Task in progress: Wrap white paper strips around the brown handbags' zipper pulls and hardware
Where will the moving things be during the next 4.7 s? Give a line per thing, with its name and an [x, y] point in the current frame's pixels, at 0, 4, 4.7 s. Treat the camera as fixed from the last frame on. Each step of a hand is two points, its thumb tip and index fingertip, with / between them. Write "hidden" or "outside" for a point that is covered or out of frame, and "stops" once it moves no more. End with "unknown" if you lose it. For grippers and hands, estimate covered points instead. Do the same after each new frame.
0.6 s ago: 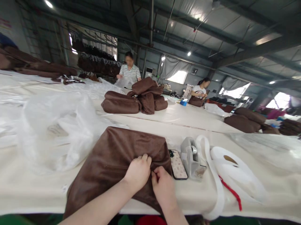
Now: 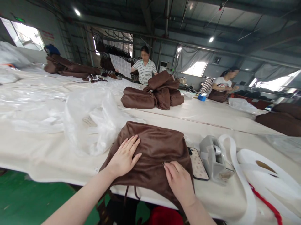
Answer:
brown handbag: [150, 159] [160, 164] [159, 167]
left hand: [140, 154]/[141, 140] [109, 212]/[109, 219] outside
right hand: [168, 168]/[165, 166] [122, 220]/[117, 219] [116, 196]/[117, 203]

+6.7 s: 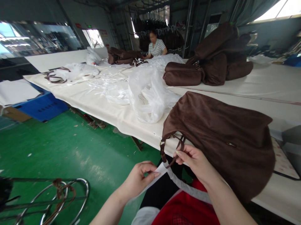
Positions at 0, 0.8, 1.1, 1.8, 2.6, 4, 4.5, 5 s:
brown handbag: [221, 141] [226, 141] [228, 138] [230, 138] [227, 134] hidden [215, 132] [219, 135]
white paper strip: [151, 178] [158, 178] [162, 165] [167, 148] [145, 166] hidden [166, 140] [151, 175]
left hand: [160, 173]/[160, 178] [164, 157]/[161, 168] [166, 149]/[163, 160] [168, 139]/[169, 144] [166, 145]/[168, 141] unknown
right hand: [177, 151]/[175, 154] [170, 144]/[170, 147] [177, 141]/[172, 135] [177, 140]/[170, 138] [169, 136]/[171, 146] outside outside [166, 145]/[168, 152]

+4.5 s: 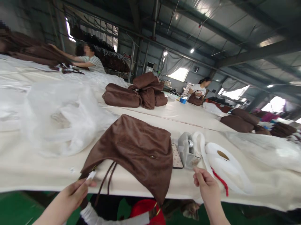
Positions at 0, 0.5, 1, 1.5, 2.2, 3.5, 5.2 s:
brown handbag: [139, 152] [143, 155] [144, 153] [143, 155] [142, 156] [143, 138] hidden
white paper strip: [90, 178] outside outside outside outside hidden hidden
left hand: [90, 177]/[93, 188] [86, 187]/[84, 198] [82, 184]/[81, 199] [80, 194]/[85, 207] [78, 203]/[79, 209] [112, 132]/[106, 132] [59, 135]/[58, 135]
right hand: [196, 169]/[194, 173] [86, 185]/[89, 195] [92, 190]/[87, 199] [87, 193]/[88, 200] [83, 199]/[84, 207] [143, 170]/[149, 156] unknown

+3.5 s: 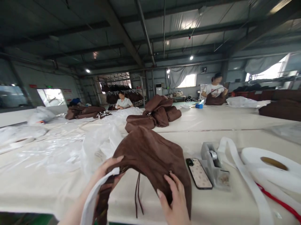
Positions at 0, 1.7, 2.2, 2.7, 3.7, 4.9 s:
brown handbag: [153, 159] hidden hidden [156, 165] [156, 165] [151, 160]
white paper strip: hidden hidden hidden [132, 186] [122, 207] [121, 224]
left hand: [124, 160]/[122, 161] [100, 167]/[99, 168] [88, 183]/[86, 185] [132, 211]/[134, 211] [136, 181]/[137, 185] [138, 198]/[136, 209]

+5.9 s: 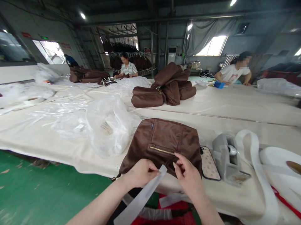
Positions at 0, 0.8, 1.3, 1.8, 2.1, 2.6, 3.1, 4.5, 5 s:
brown handbag: [165, 147] [163, 146] [167, 134] [159, 136] [160, 146] [160, 147] [161, 147] [164, 141] [162, 148]
white paper strip: [141, 197] [157, 175] [172, 156] [166, 161] [171, 154] [173, 154] [155, 179] hidden [155, 187]
left hand: [161, 173]/[152, 182] [174, 157]/[169, 164] unknown
right hand: [176, 164]/[175, 158] [180, 159]/[177, 161] [175, 152]/[177, 159] [176, 152]/[176, 158] [175, 154]/[175, 159] [175, 152]/[176, 160] [204, 157]/[201, 157] unknown

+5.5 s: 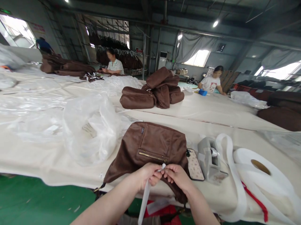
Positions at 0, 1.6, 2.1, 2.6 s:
brown handbag: [153, 153] [149, 148] [151, 155] [156, 153]
white paper strip: [145, 199] hidden [184, 190] [184, 190]

